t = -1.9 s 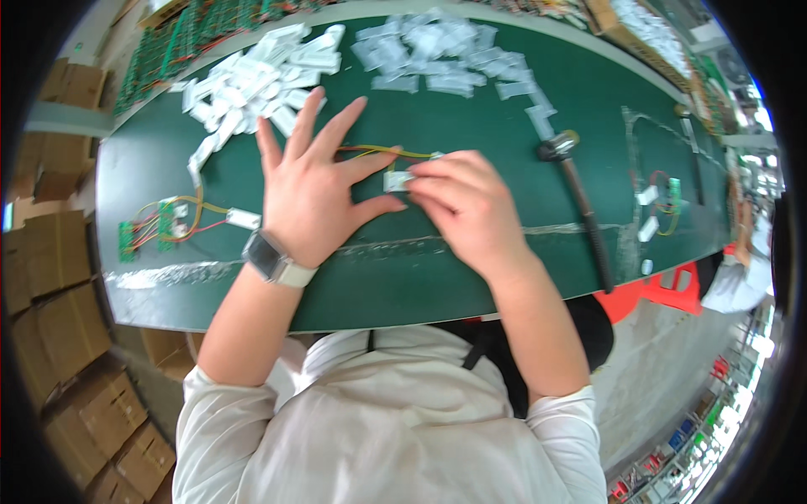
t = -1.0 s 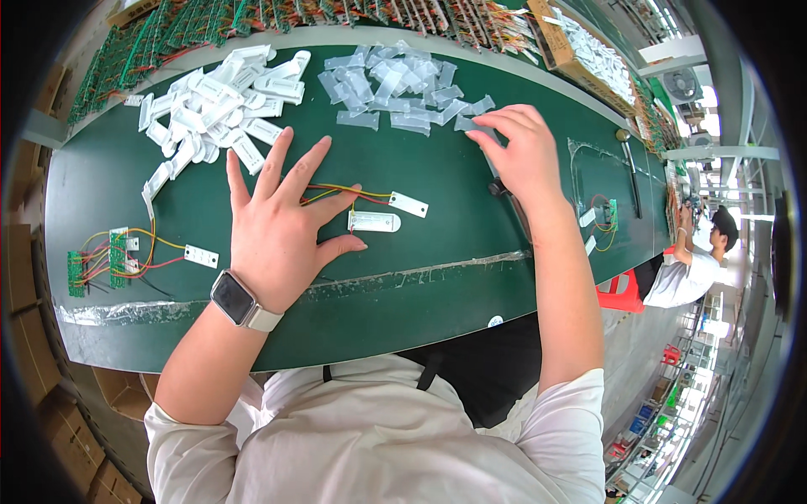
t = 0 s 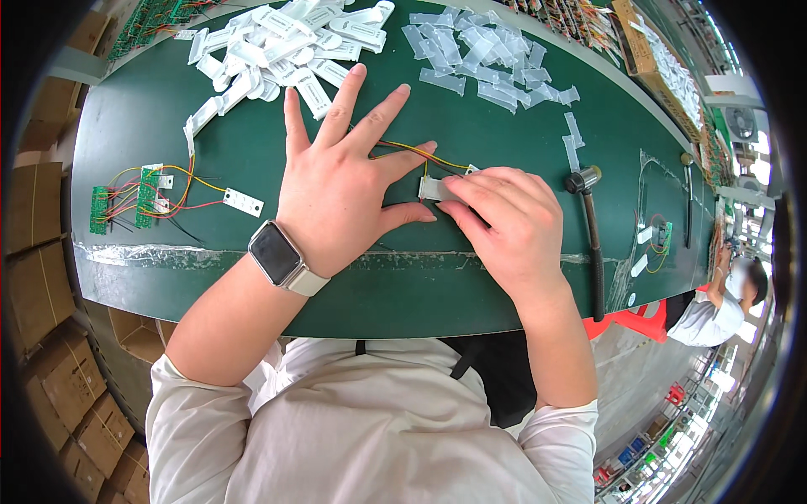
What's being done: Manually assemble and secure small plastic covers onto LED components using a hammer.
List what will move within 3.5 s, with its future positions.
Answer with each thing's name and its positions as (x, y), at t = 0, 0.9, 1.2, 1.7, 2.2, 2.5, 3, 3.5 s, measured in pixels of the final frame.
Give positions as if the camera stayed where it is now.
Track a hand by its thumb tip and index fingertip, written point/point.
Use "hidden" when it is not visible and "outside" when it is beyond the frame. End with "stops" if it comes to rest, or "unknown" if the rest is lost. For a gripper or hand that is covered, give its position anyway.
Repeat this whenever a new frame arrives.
small hammer with dark handle: (593, 233) (595, 226) (539, 250) (475, 235) (565, 231) (597, 227) (593, 240) (593, 240)
green circuit board with wired LED strips: (397, 150) (399, 148) (399, 148) (399, 148) (399, 148) (400, 149) (357, 154) hidden
white plastic LED housing: (315, 97) (315, 97) (315, 97) (315, 97) (315, 97) (315, 97) (315, 97) (344, 74)
left hand: (415, 215)/(424, 153) (418, 211)/(427, 154) (415, 209)/(426, 151) (419, 206)/(430, 149) (416, 205)/(425, 148) (407, 192)/(418, 154) (428, 222)/(446, 181) (417, 208)/(423, 170)
right hand: (448, 205)/(453, 185) (585, 249)/(600, 243) (536, 285)/(527, 279) (485, 268)/(496, 248) (553, 261)/(566, 246) (589, 246)/(607, 235) (422, 143)/(421, 106) (360, 98)/(343, 56)

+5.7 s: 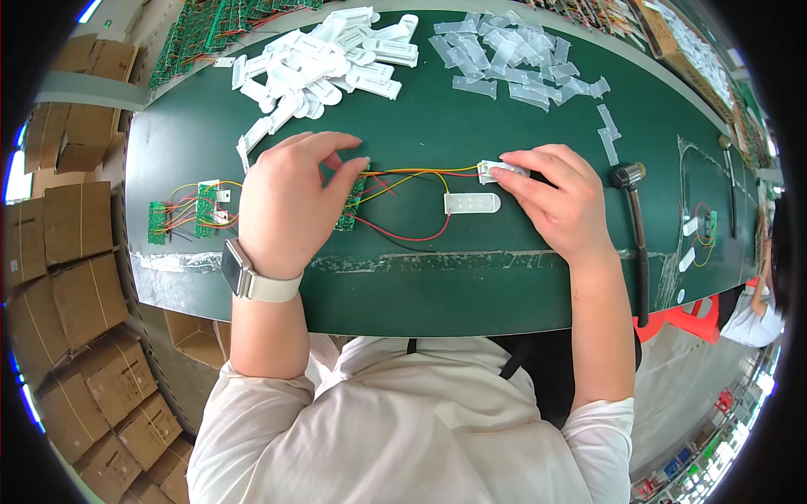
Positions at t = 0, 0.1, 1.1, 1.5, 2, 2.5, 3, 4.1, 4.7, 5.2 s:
green circuit board with wired LED strips: (378, 197) (378, 197) (439, 193) (441, 195) (439, 189) (432, 186) (431, 173) (431, 163) (438, 164) (442, 164)
white plastic LED housing: (503, 171) (502, 171) (492, 177) (485, 174) (477, 170) (476, 169) (474, 162) (475, 159) (489, 165) (496, 164)
left hand: (357, 164)/(351, 148) (353, 162)/(357, 148) (429, 180)/(439, 174) (426, 182)/(438, 172) (434, 172)/(444, 168) (435, 158)/(436, 146) (436, 178)/(447, 147) (444, 178)/(449, 132) (459, 185)/(465, 134) (469, 184)/(471, 133)
right hand: (510, 182)/(495, 171) (509, 182)/(493, 171) (496, 187)/(494, 181) (489, 184)/(487, 180) (485, 180)/(474, 174) (479, 177)/(472, 172) (474, 171)/(471, 165) (482, 169)/(481, 160) (591, 150)/(595, 132) (505, 180)/(507, 153)

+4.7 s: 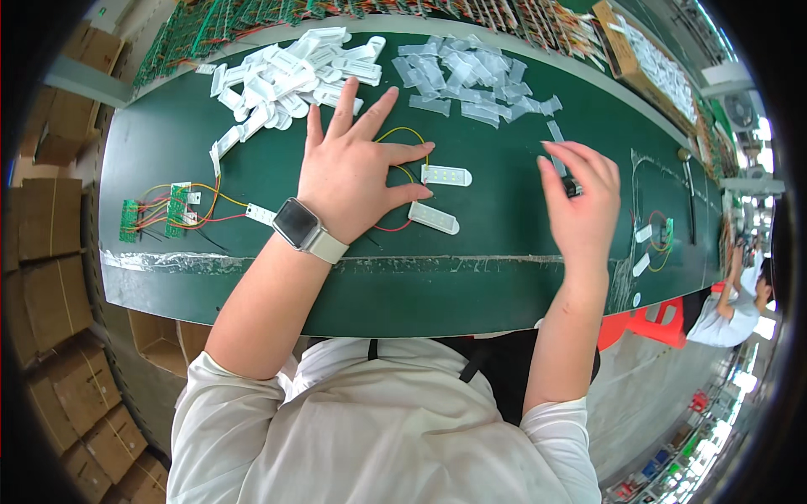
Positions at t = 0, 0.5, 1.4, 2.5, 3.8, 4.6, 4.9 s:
clear plastic cover: (557, 161) (557, 161) (543, 157) (440, 482) (490, 177) (451, 173) (451, 173)
right hand: (544, 163)/(548, 146) (461, 191)/(463, 166) (540, 162)/(550, 156) (456, 499)/outside (488, 190)/(488, 170) (449, 186)/(442, 156) (451, 187)/(441, 159)

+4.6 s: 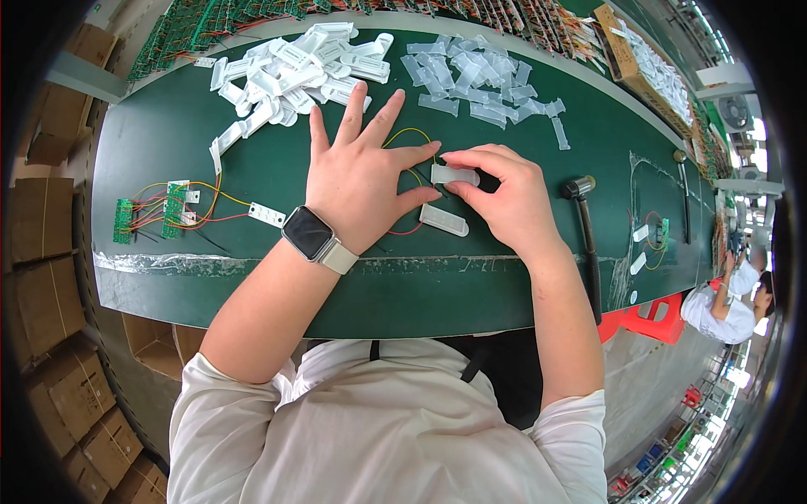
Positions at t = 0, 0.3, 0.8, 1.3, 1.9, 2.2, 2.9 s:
small hammer with dark handle: (589, 242) (589, 242) (589, 242) (530, 216) (511, 219) (568, 209) (575, 216)
right hand: (453, 187)/(446, 157) (455, 188)/(445, 160) (570, 230)/(597, 216) (534, 233)/(532, 222) (513, 239)/(521, 220) (565, 220)/(574, 206) (462, 182)/(472, 159)

